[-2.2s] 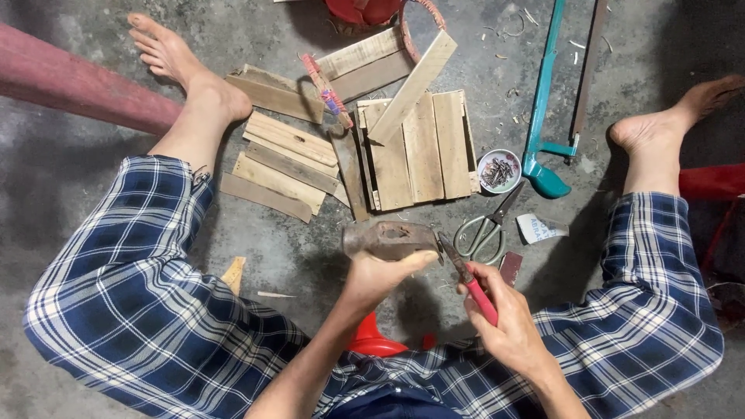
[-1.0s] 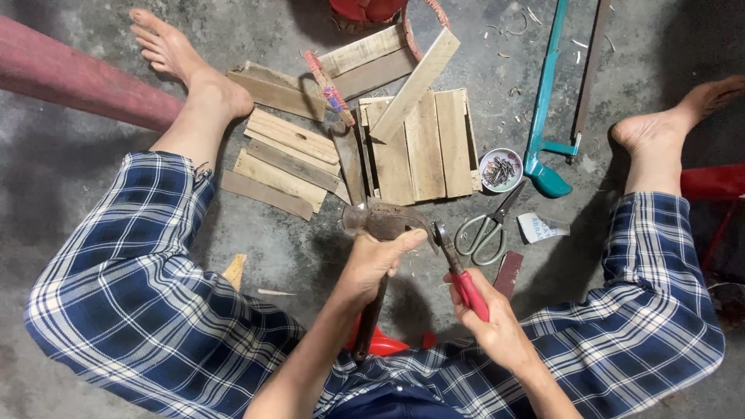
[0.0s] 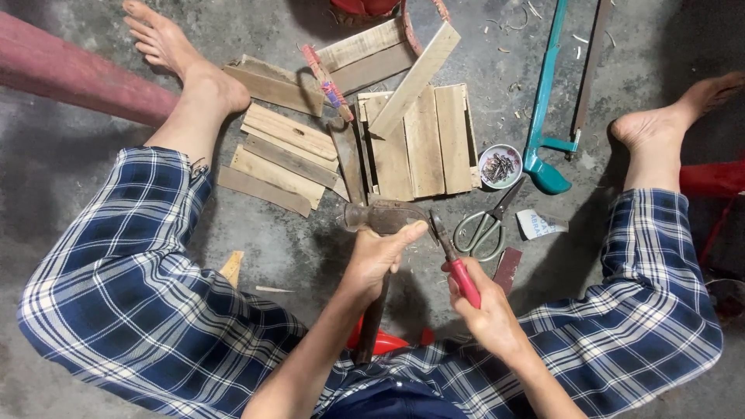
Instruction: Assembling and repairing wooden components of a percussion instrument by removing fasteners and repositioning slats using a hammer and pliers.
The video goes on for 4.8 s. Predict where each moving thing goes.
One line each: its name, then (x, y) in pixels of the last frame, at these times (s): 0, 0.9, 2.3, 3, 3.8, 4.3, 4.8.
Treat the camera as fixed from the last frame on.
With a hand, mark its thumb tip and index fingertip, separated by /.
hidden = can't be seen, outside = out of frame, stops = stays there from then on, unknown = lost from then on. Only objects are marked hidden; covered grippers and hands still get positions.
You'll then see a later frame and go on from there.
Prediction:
claw hammer: (384, 221) (384, 221) (384, 158) (364, 198) stops
red-handled pliers: (456, 264) (454, 264) (452, 240) (455, 242) (438, 246) stops
left hand: (421, 228)/(408, 245) (418, 233)/(410, 246) (387, 177)/(383, 154) (447, 202)/(452, 182) (437, 193)/(436, 189) (430, 190)/(431, 190) (431, 188)/(433, 188)
right hand: (460, 305)/(443, 269) (460, 303)/(448, 264) (446, 279)/(432, 251) (450, 280)/(430, 253) (432, 282)/(418, 267) (435, 288)/(413, 272) (439, 280)/(418, 258)

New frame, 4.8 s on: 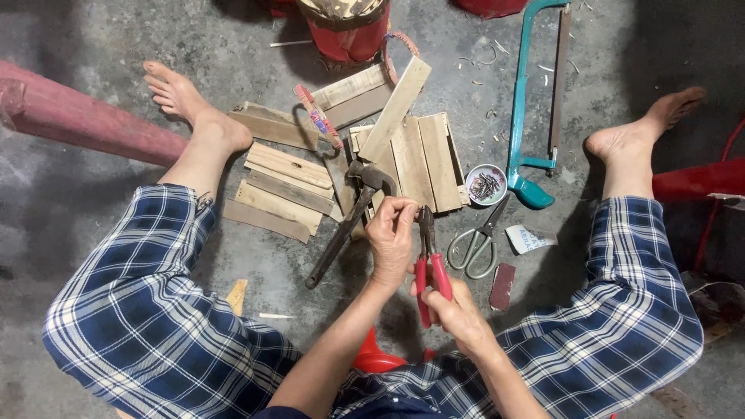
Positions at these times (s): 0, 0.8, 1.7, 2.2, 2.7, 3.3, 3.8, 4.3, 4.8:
claw hammer: (352, 220) (359, 198) (399, 208) (398, 210) (398, 209) (398, 208) (397, 232) (398, 230) (400, 224)
red-handled pliers: (430, 260) (454, 249) (471, 263) (469, 258) (465, 263) stops
left hand: (414, 209)/(416, 209) (363, 221)/(357, 206) (400, 238)/(398, 215) (404, 234)/(396, 212) (404, 233)/(398, 221) (397, 233)/(395, 218) (416, 249)/(410, 240) (418, 242)/(405, 241) (415, 243)/(396, 249)
right hand: (428, 297)/(409, 278) (449, 283)/(437, 262) (473, 299)/(456, 274) (467, 299)/(450, 276) (460, 305)/(445, 282) (452, 304)/(438, 279) (457, 305)/(444, 276) stops

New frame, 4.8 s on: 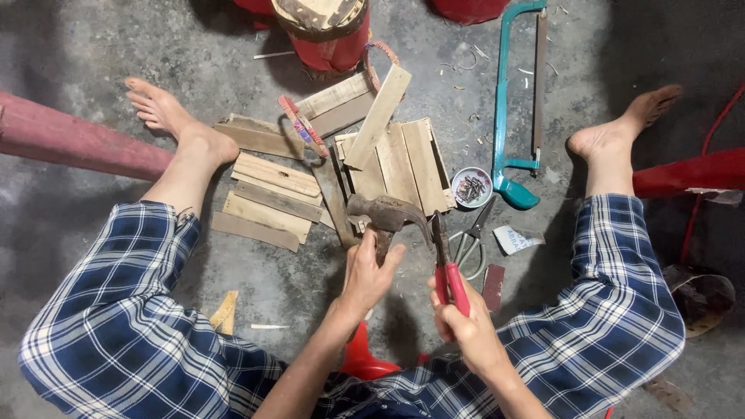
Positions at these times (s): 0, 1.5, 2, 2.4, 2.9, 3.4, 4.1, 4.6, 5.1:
claw hammer: (384, 228) (363, 223) (363, 225) (368, 223) (374, 222) (379, 223) (386, 226) stops
red-handled pliers: (447, 267) (432, 293) (431, 295) (457, 277) (453, 276) (450, 274) (453, 269) (455, 265) (453, 258)
left hand: (399, 246)/(382, 253) (411, 244)/(373, 224) (409, 245)/(377, 221) (388, 235)/(380, 220) (392, 236)/(385, 210) (394, 241)/(383, 228) (401, 243)/(391, 230) (397, 243)/(384, 222) (399, 241)/(390, 229)
right hand: (444, 312)/(430, 283) (428, 340)/(412, 312) (430, 342)/(413, 314) (452, 326)/(436, 293) (458, 323)/(439, 296) (458, 318)/(436, 292) (453, 310)/(447, 280) (458, 307)/(460, 270) (461, 291)/(470, 257)

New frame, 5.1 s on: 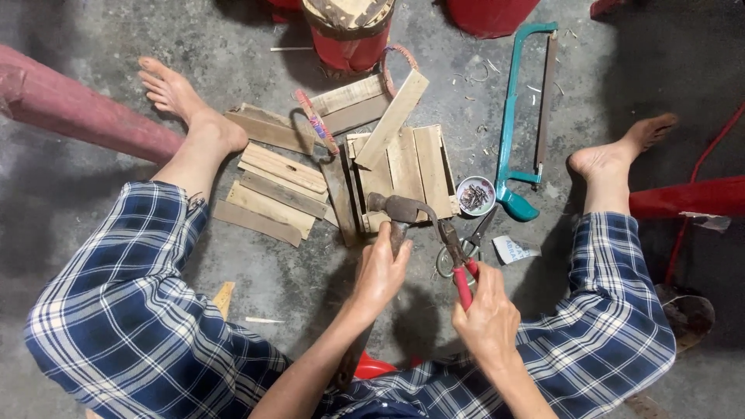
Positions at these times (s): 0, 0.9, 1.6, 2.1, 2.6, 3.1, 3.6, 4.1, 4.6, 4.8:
claw hammer: (398, 227) (400, 228) (381, 228) (385, 231) (386, 231) (385, 225) (391, 227) (395, 230) stops
red-handled pliers: (460, 264) (466, 268) (437, 286) (436, 292) (439, 293) (462, 283) (468, 288) (465, 282) (463, 279) (462, 276)
right hand: (465, 297)/(477, 264) (463, 309)/(450, 280) (437, 330)/(424, 299) (436, 338)/(421, 297) (441, 331)/(431, 309) (463, 325)/(442, 302) (471, 333)/(452, 306) (465, 329)/(447, 301) (465, 326)/(450, 292) (462, 323)/(444, 291)

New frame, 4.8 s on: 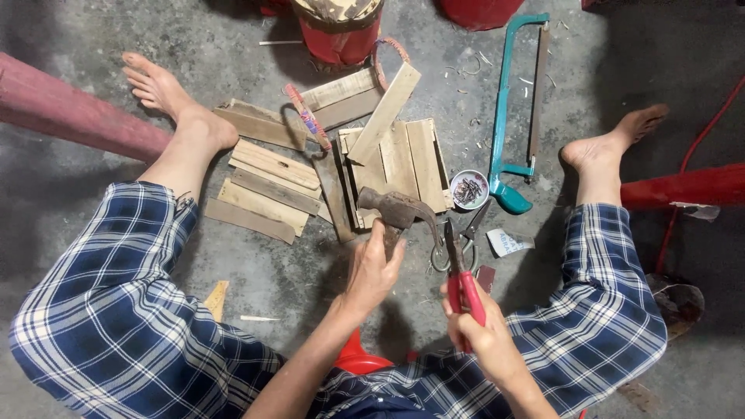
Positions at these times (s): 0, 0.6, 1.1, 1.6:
claw hammer: (392, 229) (397, 228) (394, 229) (375, 216)
red-handled pliers: (459, 275) (460, 269) (462, 278) (455, 306)
left hand: (401, 244)/(392, 234) (404, 247)/(395, 233) (406, 247)/(398, 235) (398, 229)/(384, 211)
right hand: (458, 322)/(441, 289) (456, 306)/(459, 271) (457, 323)/(438, 291) (470, 343)/(439, 332)

